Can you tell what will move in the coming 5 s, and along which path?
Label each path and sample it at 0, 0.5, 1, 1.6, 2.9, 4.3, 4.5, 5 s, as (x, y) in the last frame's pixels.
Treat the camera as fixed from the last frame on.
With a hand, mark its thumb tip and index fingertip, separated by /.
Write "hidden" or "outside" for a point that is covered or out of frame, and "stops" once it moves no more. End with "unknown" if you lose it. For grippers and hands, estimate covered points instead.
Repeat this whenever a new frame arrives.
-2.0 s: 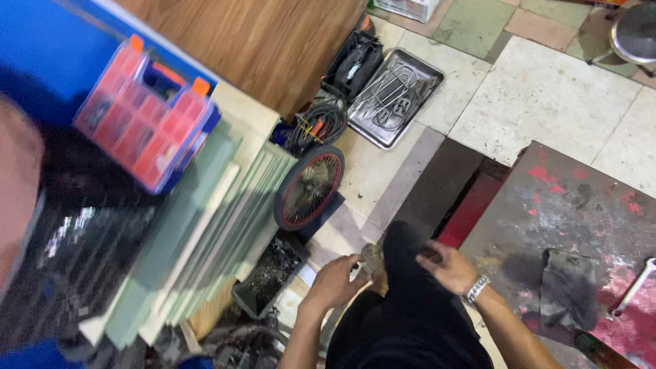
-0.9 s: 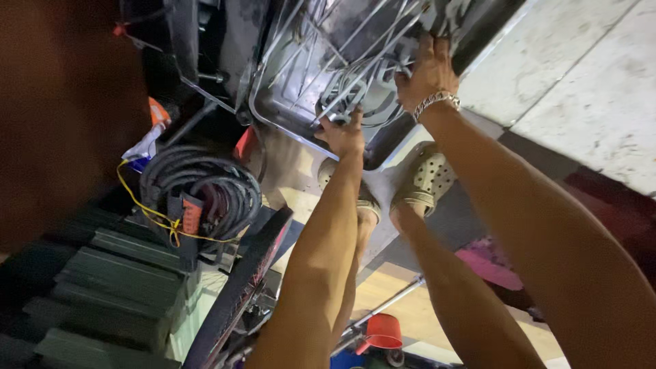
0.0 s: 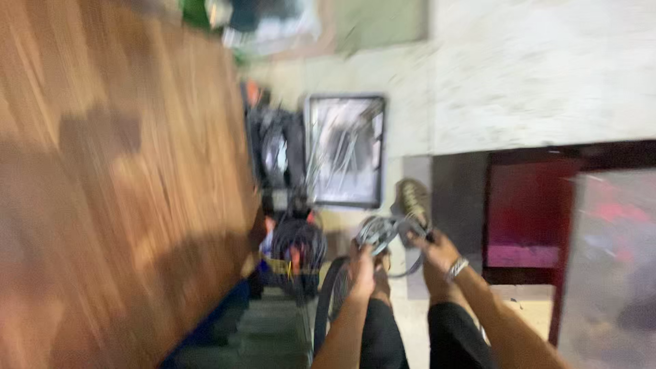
grey bicycle pedal: (371, 234) (448, 337) outside outside outside hidden hidden hidden
grey bicycle pedal: (412, 227) (475, 348) outside outside outside hidden hidden hidden
coiled grey cable: (393, 249) (462, 365) outside hidden hidden hidden hidden hidden
left hand: (369, 244)/(364, 236) (426, 325)/(436, 331) outside outside outside unknown
right hand: (411, 237)/(413, 230) (504, 357)/(479, 342) outside outside outside unknown

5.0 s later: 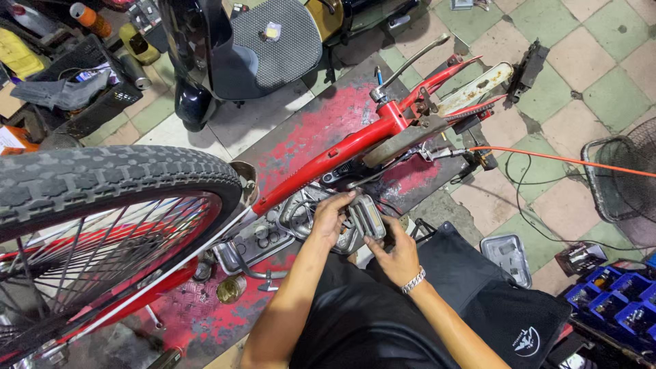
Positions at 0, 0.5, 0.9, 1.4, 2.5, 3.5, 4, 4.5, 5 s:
grey bicycle pedal: (367, 217) (367, 217) (366, 219) (368, 220) (370, 219) (375, 227) (349, 247) (348, 242) (346, 234)
grey bicycle pedal: (346, 239) (346, 239) (346, 239) (346, 239) (346, 239) (346, 239) (352, 202) (355, 191) (373, 207)
left hand: (351, 194)/(355, 193) (352, 194)/(356, 193) (358, 193)/(357, 193) (356, 195)/(362, 194) (360, 195)/(365, 195) (327, 222)/(328, 226) (342, 218)/(329, 203) (339, 225)/(336, 220) (354, 204)/(360, 203)
right hand: (366, 238)/(379, 216) (366, 237)/(380, 216) (366, 238)/(379, 218) (368, 237)/(380, 218) (370, 236)/(382, 217) (378, 238)/(386, 232) (357, 254)/(357, 247) (356, 242)/(376, 219) (376, 233)/(377, 219)

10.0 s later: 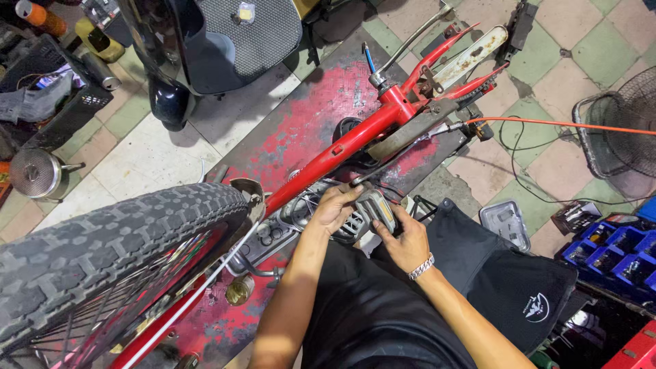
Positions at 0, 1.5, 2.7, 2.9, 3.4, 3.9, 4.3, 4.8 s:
left hand: (359, 189)/(366, 187) (356, 188)/(363, 184) (367, 186)/(368, 183) (362, 190)/(366, 189) (362, 189)/(366, 187) (364, 187)/(366, 190) (303, 188)/(308, 189) (318, 168)/(313, 163)
right hand: (376, 222)/(388, 205) (375, 221)/(386, 206) (376, 221)/(386, 207) (376, 222)/(386, 207) (376, 221)/(387, 207) (375, 220)/(388, 205) (383, 220)/(389, 207) (399, 211)/(398, 202)

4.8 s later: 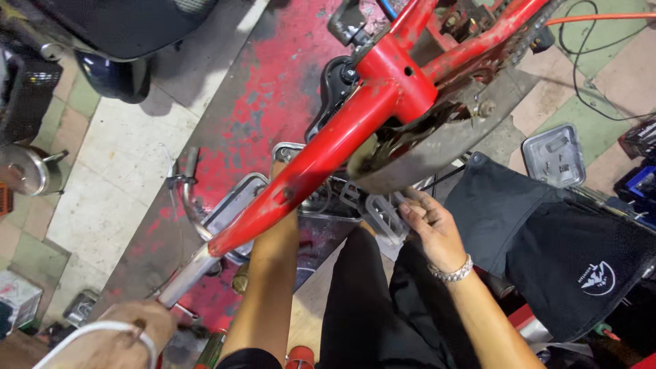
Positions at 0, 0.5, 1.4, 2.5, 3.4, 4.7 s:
grey bicycle pedal: (387, 215) (384, 204) (375, 218) (361, 203) (355, 216) (356, 205)
silver wrench: hidden hidden (318, 257) (398, 152) (301, 262) (308, 212)
left hand: (305, 133)/(298, 126) (296, 142)/(290, 134) (305, 270)/(302, 260) (337, 228)/(330, 217) (317, 251)/(308, 248) (298, 207)/(301, 209)
right hand: (405, 211)/(405, 191) (382, 237)/(403, 185) (389, 219)/(380, 182) (374, 166)/(370, 177) (363, 209)/(358, 188) (339, 176)/(333, 190)

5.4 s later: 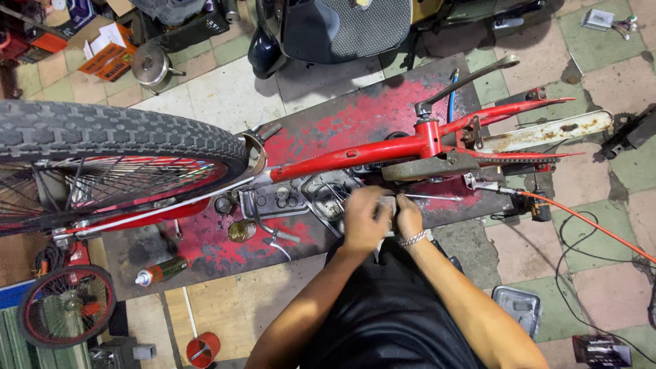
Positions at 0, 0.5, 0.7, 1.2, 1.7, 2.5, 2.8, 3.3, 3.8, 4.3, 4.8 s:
silver wrench: (428, 197) (366, 189) (347, 183) (359, 185) (370, 186) (346, 186) (368, 187) (362, 189) (433, 198) (372, 188) (347, 196)
left hand: (388, 203)/(384, 193) (362, 181)/(368, 181) (351, 179)/(347, 178) (410, 207)/(410, 193) (360, 176)/(367, 176) (360, 183)/(362, 185) (366, 184)/(372, 181) (381, 190)/(375, 185) (390, 198)/(385, 188) (372, 179)/(378, 182) (371, 192)/(363, 190)
right hand: (401, 195)/(390, 200) (380, 179)/(370, 193) (398, 186)/(387, 189) (387, 205)/(388, 201) (396, 190)/(382, 192) (393, 192)/(389, 192) (391, 193)/(387, 194) (391, 195)/(394, 192) (397, 190)/(389, 194) (386, 184)/(374, 190) (384, 204)/(390, 197)

